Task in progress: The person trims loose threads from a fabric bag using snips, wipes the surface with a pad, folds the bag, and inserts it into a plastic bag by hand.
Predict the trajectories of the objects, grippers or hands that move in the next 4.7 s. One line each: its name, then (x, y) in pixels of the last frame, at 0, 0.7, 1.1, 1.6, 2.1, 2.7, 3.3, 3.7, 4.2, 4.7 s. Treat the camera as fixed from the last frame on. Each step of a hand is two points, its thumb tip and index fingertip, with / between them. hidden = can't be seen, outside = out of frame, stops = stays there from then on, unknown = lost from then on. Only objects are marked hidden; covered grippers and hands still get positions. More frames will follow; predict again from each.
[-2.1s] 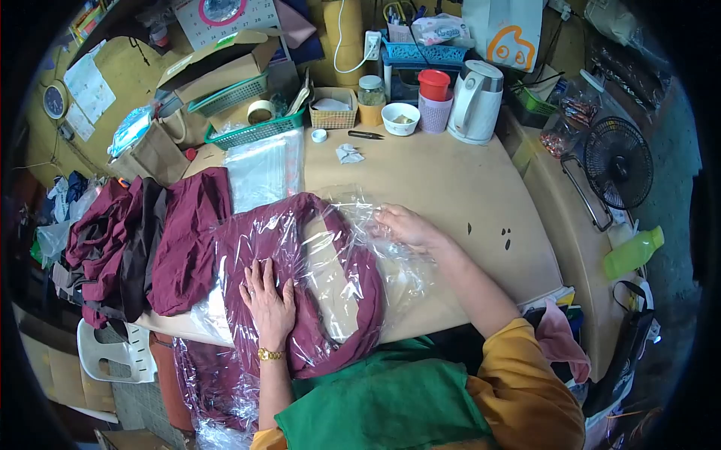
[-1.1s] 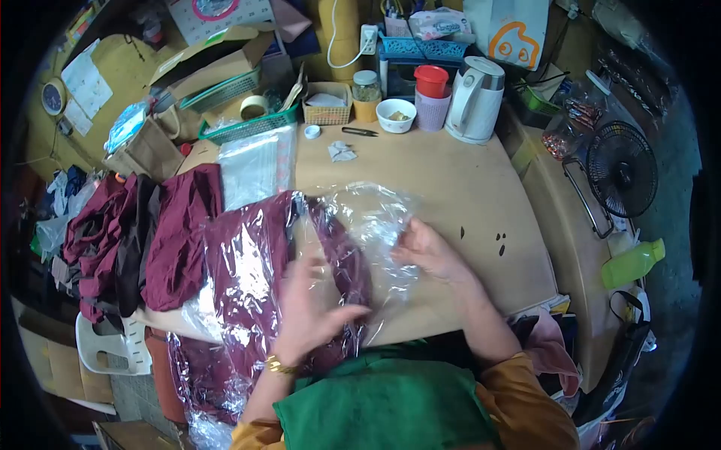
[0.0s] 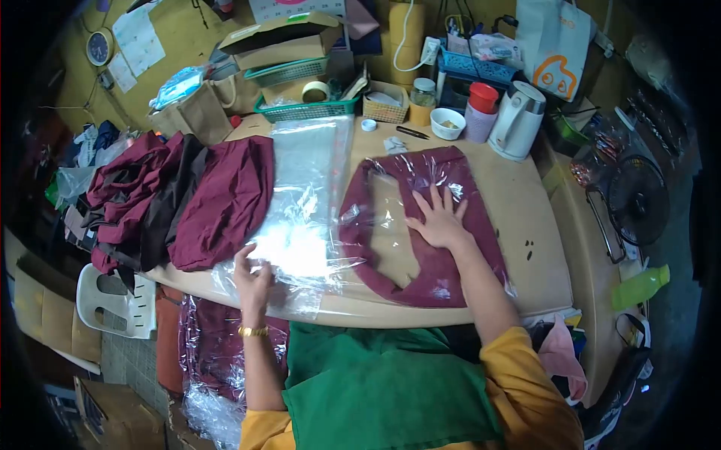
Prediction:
maroon bag in clear plastic sleeve: (411, 231) (401, 242) (395, 247) (198, 334) (220, 361) stops
maroon bag with dark lining: (216, 202) (216, 202) (216, 202) (216, 202) (216, 202) (216, 202) (217, 197) (240, 178) (341, 247) (346, 258)
black thread snips: (412, 133) (412, 133) (412, 133) (412, 133) (412, 133) (412, 133) (410, 134) (424, 160) (445, 187) (457, 189)
left hand: (266, 265)/(256, 249) (260, 208)/(238, 200) (300, 250)/(275, 216) (147, 397)/(138, 393) (208, 350)/(186, 347) (184, 310)/(169, 297) (221, 214)/(214, 213) (290, 210)/(282, 186) (401, 328)/(404, 295) (296, 302)/(285, 292)
right hand: (410, 223)/(419, 193) (402, 196)/(412, 171) (478, 240)/(493, 216) (249, 305)/(235, 287) (276, 377)/(254, 358) (305, 216)/(300, 211) (414, 139)/(420, 135) (429, 160)/(438, 157) (449, 187)/(455, 184) (457, 193)/(461, 186)

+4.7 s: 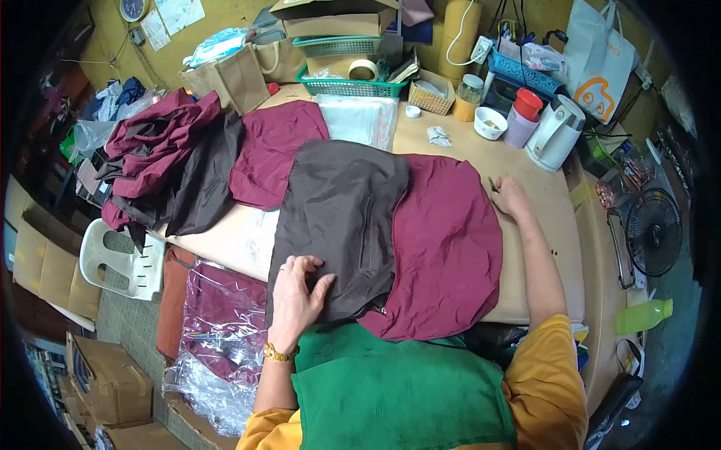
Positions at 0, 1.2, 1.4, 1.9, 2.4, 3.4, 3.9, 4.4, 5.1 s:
maroon bag with dark lining: (386, 240) (416, 243) (422, 244) (420, 250) (431, 251) (420, 252) (419, 256) stops
black thread snips: (495, 188) (437, 194) (417, 194) (422, 215) (414, 209) (419, 231) (394, 238) (385, 235) (416, 236)
left hand: (331, 278)/(319, 266) (334, 196)/(298, 167) (378, 206)/(364, 208) (339, 171)/(323, 168) (385, 241)/(379, 211) (344, 228)/(354, 231) (359, 232)/(364, 232) (362, 231)/(368, 236) (364, 239)/(350, 210)
right hand: (495, 192)/(498, 186) (424, 199)/(419, 202) (407, 194)/(403, 194) (412, 212)/(410, 210) (384, 218)/(387, 206) (401, 240)/(412, 222) (399, 247)/(402, 224) (394, 246)/(400, 244) (391, 234)/(409, 242)

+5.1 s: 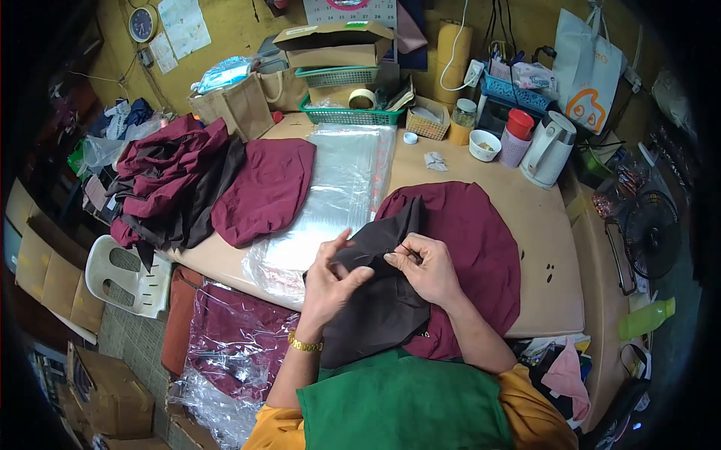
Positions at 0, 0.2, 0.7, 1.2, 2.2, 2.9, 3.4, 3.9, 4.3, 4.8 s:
black thread snips: (410, 256) (408, 258) (406, 242) (387, 256) (401, 255) (386, 254) (377, 256) (373, 254) (405, 241) (412, 242)
left hand: (363, 260)/(349, 234) (378, 260)/(381, 257) (355, 249)/(363, 260) (365, 250)/(369, 260) (374, 262)/(368, 240) (357, 255)/(362, 256) (345, 245)/(354, 253) (353, 248)/(358, 255) (330, 244)/(344, 253) (367, 255)/(366, 253)
right hand: (387, 255)/(404, 262) (387, 256)/(402, 267) (399, 244)/(406, 236) (395, 267)/(404, 268) (383, 249)/(396, 260) (373, 255)/(384, 254) (381, 264)/(382, 244) (382, 258)/(382, 250) (384, 242)/(393, 240) (388, 240)/(397, 244)

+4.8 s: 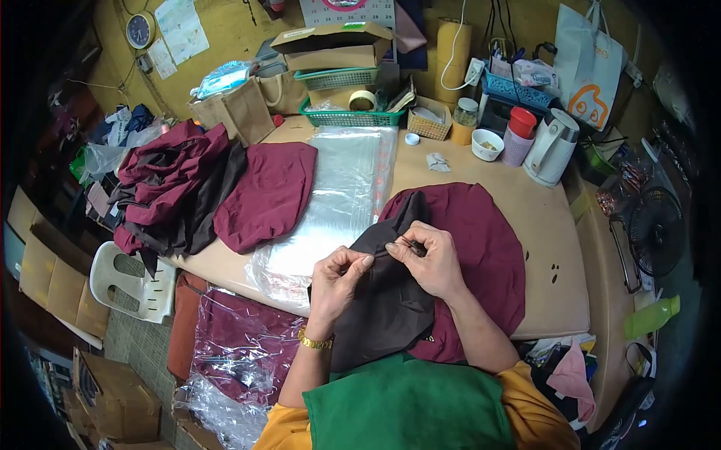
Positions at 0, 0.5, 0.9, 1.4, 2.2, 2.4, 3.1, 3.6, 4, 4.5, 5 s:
maroon bag with dark lining: (422, 277) (422, 275) (423, 276) (422, 277) (422, 278) (422, 277) (421, 275) (420, 277) (420, 277) (441, 262) (451, 251)
black thread snips: (415, 247) (388, 249) (383, 252) (381, 252) (377, 252) (378, 253) (379, 258) (414, 238) (439, 216) hidden hidden
left hand: (369, 261)/(368, 259) (351, 250)/(362, 258) (366, 260)/(372, 261) (360, 259)/(367, 260) (363, 262)/(366, 265) (364, 264)/(366, 265) (353, 257)/(358, 262) (254, 243)/(282, 236) (353, 252)/(349, 251) (256, 244)/(266, 258) (382, 261)/(362, 251)
right hand: (390, 246)/(400, 250) (394, 259)/(397, 239) (392, 262)/(398, 255) (392, 263)/(397, 260) (391, 262)/(397, 261) (391, 260)/(398, 266) (390, 268)/(400, 269) (394, 235)/(406, 245) (423, 205)/(423, 215) (463, 238)/(451, 222) (408, 254)/(393, 235)

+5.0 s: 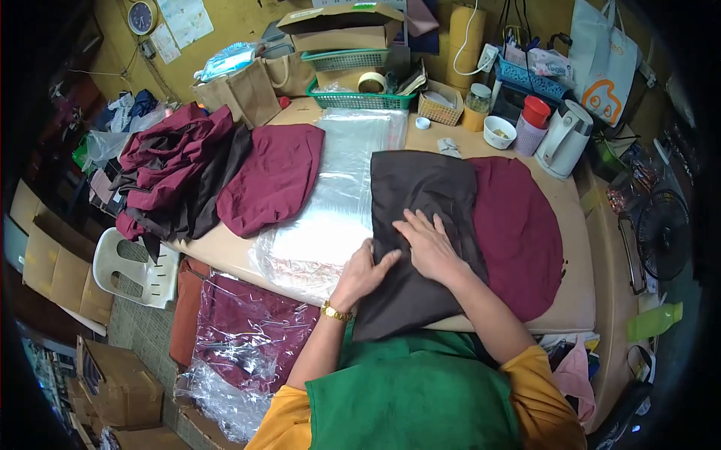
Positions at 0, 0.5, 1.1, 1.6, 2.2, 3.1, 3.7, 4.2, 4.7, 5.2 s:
maroon bag with dark lining: (462, 240) (469, 220) (466, 220) (464, 219) (465, 220) (416, 244) (421, 250) (420, 253) (426, 251) (426, 252)
black thread snips: hidden hidden hidden hidden (367, 275) (457, 274) (458, 268) (441, 187) (435, 205) (425, 206)
left hand: (391, 248)/(370, 237) (353, 252)/(356, 255) (374, 283)/(370, 292) (374, 285)/(371, 267) (343, 269)/(355, 274) (257, 281)/(265, 276) (318, 321)/(312, 308) (399, 196)/(366, 178) (378, 198)/(382, 203) (380, 201)/(382, 205)
right hand: (418, 241)/(402, 221) (428, 209)/(419, 194) (373, 263)/(373, 258) (374, 257)/(384, 257) (385, 277)/(381, 265) (451, 276)/(460, 259) (448, 277)/(454, 260) (430, 185)/(421, 199) (421, 215)/(429, 205) (414, 218)/(424, 208)

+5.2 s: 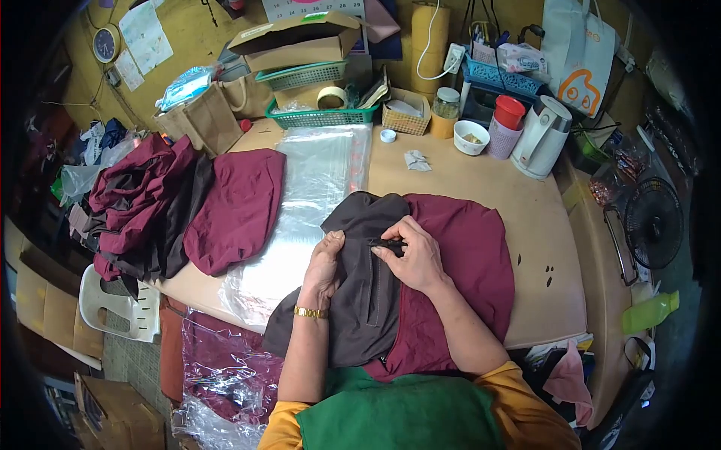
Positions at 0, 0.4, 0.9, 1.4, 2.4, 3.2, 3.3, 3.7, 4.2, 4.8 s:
maroon bag with dark lining: (397, 283) (397, 285) (391, 283) (402, 303) (337, 275) (323, 295) (329, 295) (362, 290) (367, 295) (373, 300)
black thread snips: (386, 243) (413, 229) (430, 185) stops
left hand: (343, 232)/(346, 236) (335, 240)/(324, 234) (282, 342)/(255, 327) (262, 317)/(235, 271) (400, 321)/(404, 287) (341, 292)/(339, 267) (409, 338)/(409, 308) (369, 293)/(360, 273) (376, 287)/(362, 279) (371, 276)/(363, 266)
right hand: (379, 250)/(389, 238) (397, 225)/(402, 219) (346, 205)/(359, 163) (298, 279)/(297, 252) (422, 289)/(422, 283) (381, 346)/(411, 247) (387, 319)/(396, 273) (451, 291)/(445, 273) (462, 295)/(452, 269) (453, 320)/(439, 281)

